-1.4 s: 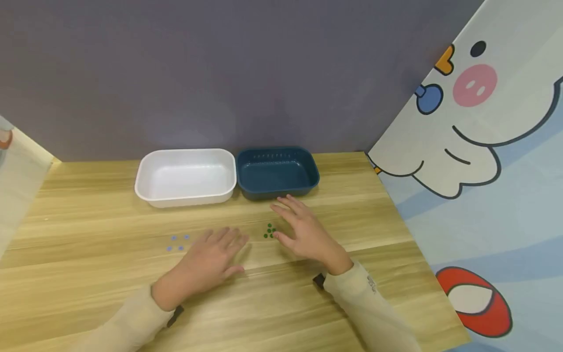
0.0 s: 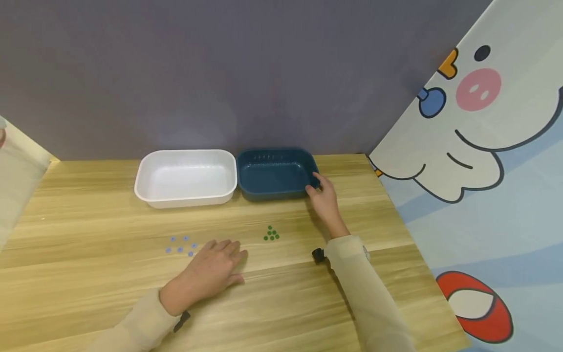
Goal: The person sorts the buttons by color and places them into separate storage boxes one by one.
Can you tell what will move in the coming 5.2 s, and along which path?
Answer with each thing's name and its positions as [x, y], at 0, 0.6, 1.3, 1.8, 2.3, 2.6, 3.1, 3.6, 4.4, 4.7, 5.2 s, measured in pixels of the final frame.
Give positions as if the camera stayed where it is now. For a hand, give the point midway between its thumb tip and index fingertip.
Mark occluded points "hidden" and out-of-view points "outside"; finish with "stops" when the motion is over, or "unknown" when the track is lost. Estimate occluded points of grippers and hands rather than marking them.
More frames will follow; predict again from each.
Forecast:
dark teal storage box: [278, 174] [277, 174] [281, 178] [283, 181] [284, 185] stops
left hand: [246, 269] [245, 270] [215, 249] [191, 244] [194, 244] [194, 247] [196, 243] [206, 238] [225, 227] [226, 225] [239, 213]
right hand: [312, 179] [312, 179] [316, 183] [318, 187] [321, 192] stops

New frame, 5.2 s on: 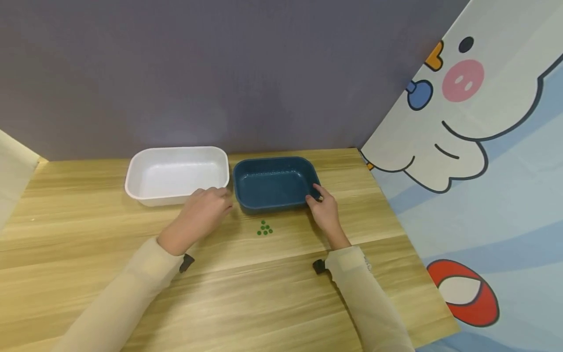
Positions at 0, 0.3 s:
left hand: [232, 209] [240, 201]

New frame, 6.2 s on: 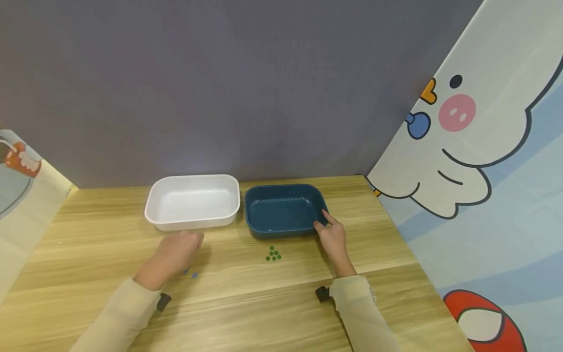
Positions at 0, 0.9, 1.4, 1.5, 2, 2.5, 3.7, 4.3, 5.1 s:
small light blue button: hidden hidden [216, 236] [220, 236] [238, 225] [249, 219] hidden [263, 230] [263, 230]
left hand: [194, 250] [205, 251] [219, 243] [223, 241] [241, 231] [253, 222] [269, 214] [263, 219] [230, 228]

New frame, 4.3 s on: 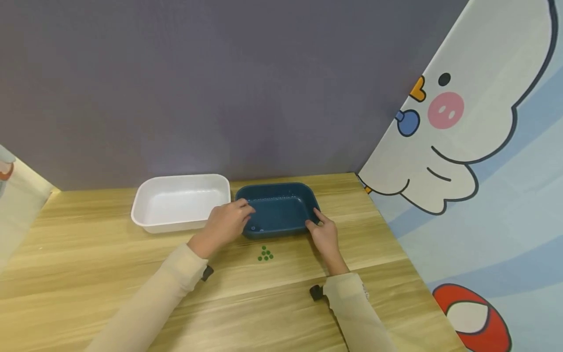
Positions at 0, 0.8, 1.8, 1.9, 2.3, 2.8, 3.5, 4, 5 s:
small light blue button: [185, 276] [185, 276] [185, 276] [185, 276] hidden hidden hidden hidden [253, 225]
left hand: [253, 217] [220, 225] [184, 276] [185, 278] [185, 274] [185, 275] [186, 276] [200, 260] [255, 229]

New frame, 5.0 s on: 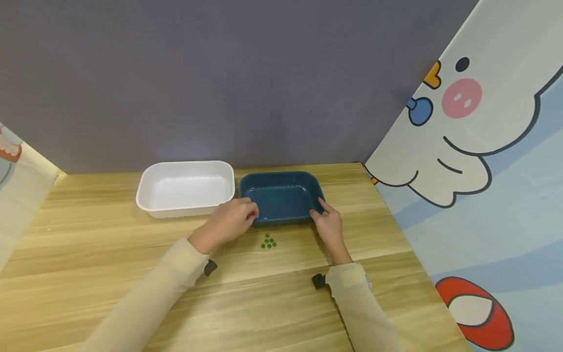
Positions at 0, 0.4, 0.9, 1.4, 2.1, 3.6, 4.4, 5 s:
small light blue button: hidden [173, 247] [173, 247] hidden hidden hidden hidden [192, 236]
left hand: [257, 218] [265, 210] [264, 210] [248, 210] [199, 222] [172, 251] [172, 245] [190, 240]

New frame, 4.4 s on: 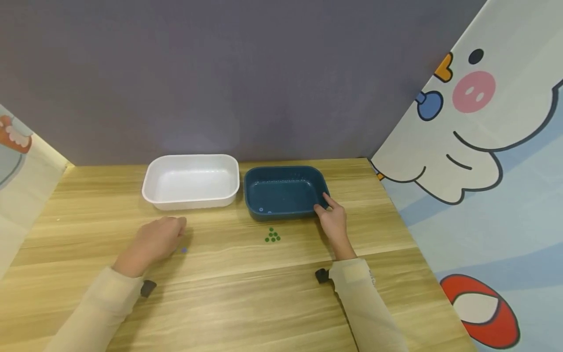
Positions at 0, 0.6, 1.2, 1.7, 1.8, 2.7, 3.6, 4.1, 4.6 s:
small light blue button: hidden [197, 229] [213, 221] [233, 208] [236, 205] hidden [255, 207] stops
left hand: [177, 238] [194, 233] [216, 224] [236, 211] [240, 208] [261, 194] [236, 198] [195, 219] [178, 238]

